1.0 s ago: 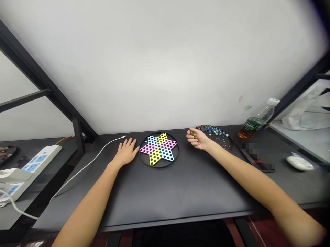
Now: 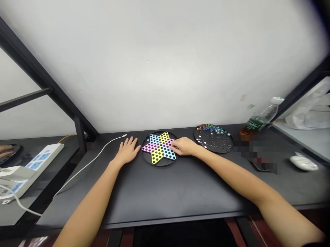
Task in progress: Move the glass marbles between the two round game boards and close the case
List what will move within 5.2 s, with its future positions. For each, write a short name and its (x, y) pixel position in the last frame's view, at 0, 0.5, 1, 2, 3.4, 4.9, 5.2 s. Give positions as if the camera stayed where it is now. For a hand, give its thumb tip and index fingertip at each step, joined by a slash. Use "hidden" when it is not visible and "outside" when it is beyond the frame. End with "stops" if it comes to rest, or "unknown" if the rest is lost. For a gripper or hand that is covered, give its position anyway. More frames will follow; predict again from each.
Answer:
bunch of red marbles: (202, 127) (202, 127) (202, 127) (202, 127) (202, 127) (201, 126) (215, 117)
right hand: (171, 148)/(175, 149) (168, 150)/(172, 150) (166, 148)/(171, 151) (164, 146)/(168, 150) (206, 122)/(206, 123) (200, 126)/(201, 126) (212, 113)/(215, 115)

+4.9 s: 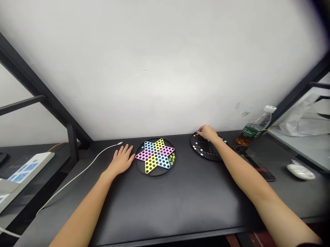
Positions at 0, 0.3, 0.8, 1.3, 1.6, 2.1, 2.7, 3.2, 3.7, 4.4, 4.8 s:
bunch of red marbles: (197, 134) (211, 125) (212, 126) (213, 126) (213, 126) (213, 126) (212, 127) hidden hidden hidden hidden
right hand: (197, 133)/(198, 133) (209, 120)/(211, 123) (200, 130)/(204, 133) (199, 132)/(202, 133) (210, 120)/(212, 122) (199, 130)/(201, 132) (209, 119)/(213, 122) (208, 120)/(213, 126) (203, 134)/(203, 134) (203, 135)/(204, 135) (200, 128)/(202, 129)

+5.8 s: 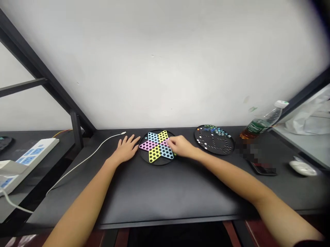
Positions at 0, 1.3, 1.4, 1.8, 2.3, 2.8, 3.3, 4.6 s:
right hand: (166, 142)/(173, 148) (151, 158)/(155, 157) (151, 159)/(155, 158) (177, 136)/(180, 139) (205, 129)/(204, 128) (206, 129)/(204, 128) (218, 117)/(221, 119) (211, 124)/(213, 127)

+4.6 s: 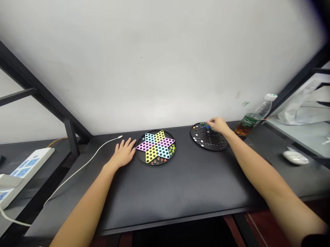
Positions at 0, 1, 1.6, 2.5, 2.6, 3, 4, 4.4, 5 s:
bunch of dark blue marbles: (209, 126) (219, 121) hidden hidden hidden (222, 120) (223, 118) (224, 117) hidden
right hand: (206, 122)/(208, 124) (215, 115)/(219, 118) (205, 123)/(209, 124) (206, 127)/(212, 128) (207, 127)/(211, 127) (219, 115)/(221, 118) (209, 120)/(213, 122) (221, 111)/(223, 113) (164, 133)/(169, 139)

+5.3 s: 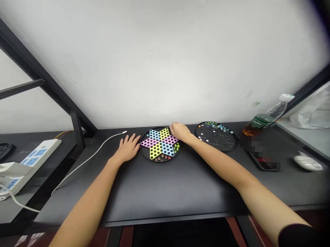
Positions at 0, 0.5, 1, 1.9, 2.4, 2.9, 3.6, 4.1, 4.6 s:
round Chinese checkers board with colorful star: (160, 143) (160, 143) (160, 143) (174, 151) stops
bunch of light blue marbles: (225, 128) (225, 128) (225, 128) (225, 128) (225, 128) (225, 128) (225, 128) (225, 128) (245, 122)
right hand: (171, 126)/(173, 128) (166, 127)/(168, 128) (166, 127)/(169, 129) (189, 136)/(191, 137) (211, 123)/(212, 123) (217, 116)/(218, 117) (228, 128)/(228, 128) (227, 129)/(226, 129) (245, 120)/(246, 119)

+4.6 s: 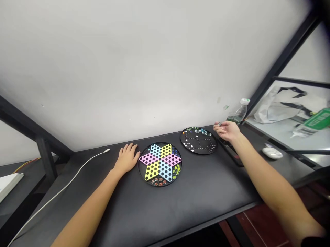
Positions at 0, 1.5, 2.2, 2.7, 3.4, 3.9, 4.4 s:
bunch of light blue marbles: (220, 126) (219, 125) (206, 129) (221, 121) hidden hidden (210, 125)
right hand: (220, 123)/(221, 123) (216, 118)/(219, 121) (205, 129)/(206, 129) (219, 113)/(218, 114) (200, 128)/(206, 128) (201, 127)/(205, 127) (204, 118)/(209, 122)

